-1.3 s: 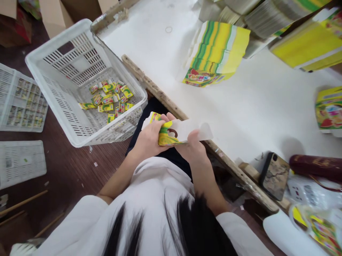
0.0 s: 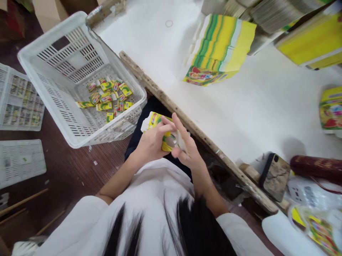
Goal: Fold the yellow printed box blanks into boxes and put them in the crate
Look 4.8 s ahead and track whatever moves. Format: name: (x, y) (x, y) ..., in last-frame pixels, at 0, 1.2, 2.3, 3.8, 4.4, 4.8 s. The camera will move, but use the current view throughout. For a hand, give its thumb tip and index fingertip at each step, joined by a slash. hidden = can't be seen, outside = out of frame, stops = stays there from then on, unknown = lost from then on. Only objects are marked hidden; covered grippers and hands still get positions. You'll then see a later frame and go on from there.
yellow printed box: (170, 139) (165, 124) (152, 131) hidden hidden hidden
yellow printed box: (153, 120) (153, 120) (153, 120) hidden (165, 112) (174, 121)
left hand: (174, 144)/(173, 128) (160, 129)/(145, 108) (131, 114)/(141, 117) unknown
right hand: (172, 158)/(170, 113) (177, 125)/(185, 105) (154, 145)/(164, 117) unknown

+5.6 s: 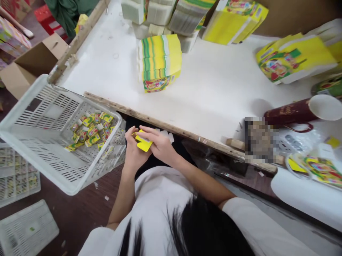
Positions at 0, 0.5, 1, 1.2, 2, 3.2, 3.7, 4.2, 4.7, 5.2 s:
yellow printed box: (144, 142) (140, 141) (139, 138) (97, 131) hidden hidden hidden hidden hidden hidden
yellow printed box: (165, 136) (165, 136) (165, 136) (143, 142) (117, 150) (147, 144) (147, 142) (144, 144) (141, 143) hidden
yellow printed box: hidden hidden hidden hidden (131, 140) (131, 140) (131, 140) (136, 141) (141, 142) (145, 142)
left hand: (149, 145)/(137, 129) (145, 147)/(133, 128) (141, 144)/(129, 128) (117, 137)/(84, 129) (115, 147)/(128, 133) (155, 151)/(144, 134) (149, 153)/(146, 134) (150, 149)/(139, 133) (147, 149)/(139, 136) (135, 145)/(124, 134)
right hand: (147, 141)/(135, 132) (144, 144)/(139, 142) (141, 144)/(139, 125) (145, 145)/(145, 129) (136, 166)/(136, 145) (155, 137)/(151, 120) (147, 140)/(140, 128) (151, 142)/(140, 134) (146, 149)/(141, 141) (157, 147)/(153, 139)

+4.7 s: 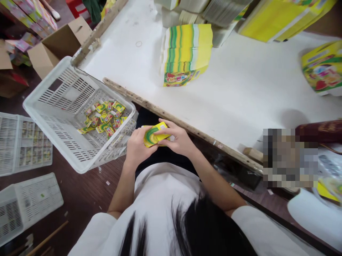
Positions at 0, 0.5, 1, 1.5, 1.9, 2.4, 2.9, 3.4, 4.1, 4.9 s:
yellow printed box: (153, 134) (156, 136) (133, 139) (148, 135) (158, 136) (165, 139) (160, 135) (155, 136) (155, 138) (155, 139)
left hand: (157, 142)/(152, 128) (146, 137)/(137, 124) (128, 137)/(147, 125) (144, 132)/(145, 130) (164, 149)/(152, 124) (167, 148)/(160, 133) (160, 143)/(153, 128) (157, 145)/(153, 130) stops
right hand: (158, 142)/(154, 133) (167, 142)/(164, 133) (148, 166)/(148, 138) (159, 138)/(159, 138) (163, 140)/(158, 134) (160, 137)/(155, 124) (164, 137)/(158, 123) (159, 141)/(152, 135) (160, 145)/(157, 142) (161, 147)/(156, 142)

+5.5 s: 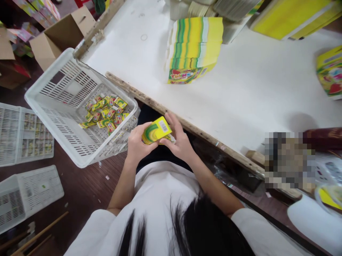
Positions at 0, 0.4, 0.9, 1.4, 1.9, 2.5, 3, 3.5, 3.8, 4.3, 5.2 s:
yellow printed box: (147, 129) (147, 129) (160, 135) (160, 135) (159, 135) (160, 135) (146, 136) (152, 136) (150, 133) (147, 131) (164, 133)
right hand: (163, 137)/(169, 112) (179, 126)/(180, 107) (169, 128)/(174, 113) (169, 128)/(172, 118) (167, 141)/(168, 136) (165, 140)/(171, 139) (151, 145)/(160, 142) (153, 144)/(163, 140) (153, 142)/(160, 140) (153, 143)/(160, 138) (171, 135)/(170, 115)

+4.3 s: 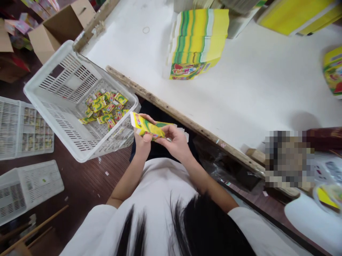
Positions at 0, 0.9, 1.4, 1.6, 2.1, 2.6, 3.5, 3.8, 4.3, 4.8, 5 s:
yellow printed box: (148, 126) (165, 129) (162, 134) (161, 137) (157, 131) (152, 124) hidden hidden hidden hidden hidden
yellow printed box: (172, 127) (172, 127) (172, 127) (172, 127) (172, 127) (172, 127) (158, 131) (136, 135) (141, 131) (145, 135) (154, 132)
left hand: (146, 136)/(147, 121) (170, 141)/(158, 123) (165, 142)/(161, 126) (166, 142)/(158, 123) (161, 140)/(153, 125) (150, 131)/(137, 116) (154, 136)/(139, 116) (129, 130)/(146, 127) (145, 142)/(143, 127) (153, 145)/(130, 115) (160, 141)/(152, 125)
right hand: (153, 139)/(160, 134) (171, 130)/(171, 110) (156, 142)/(157, 117) (164, 138)/(152, 123) (163, 136)/(158, 121) (164, 134)/(164, 119) (165, 138)/(173, 138) (149, 148)/(157, 145) (156, 141)/(157, 142) (162, 135)/(156, 137) (161, 138)/(163, 125)

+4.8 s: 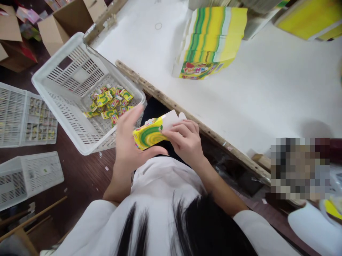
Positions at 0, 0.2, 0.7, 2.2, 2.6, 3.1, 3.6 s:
yellow printed box: (155, 131) (165, 129) (171, 131) hidden hidden hidden hidden
yellow printed box: (170, 127) (170, 127) (170, 127) (168, 129) (168, 130) (160, 129) (158, 127)
left hand: (161, 142)/(141, 110) (166, 139)/(160, 122) (167, 140)/(170, 126) (163, 133)/(158, 117) (162, 134)/(159, 119) (149, 123)/(164, 119) (156, 140)/(157, 121)
right hand: (170, 132)/(163, 134) (168, 136)/(173, 122) (170, 132)/(168, 112) (174, 139)/(174, 135) (175, 138)/(176, 135) (162, 141)/(171, 142) (163, 139)/(172, 128)

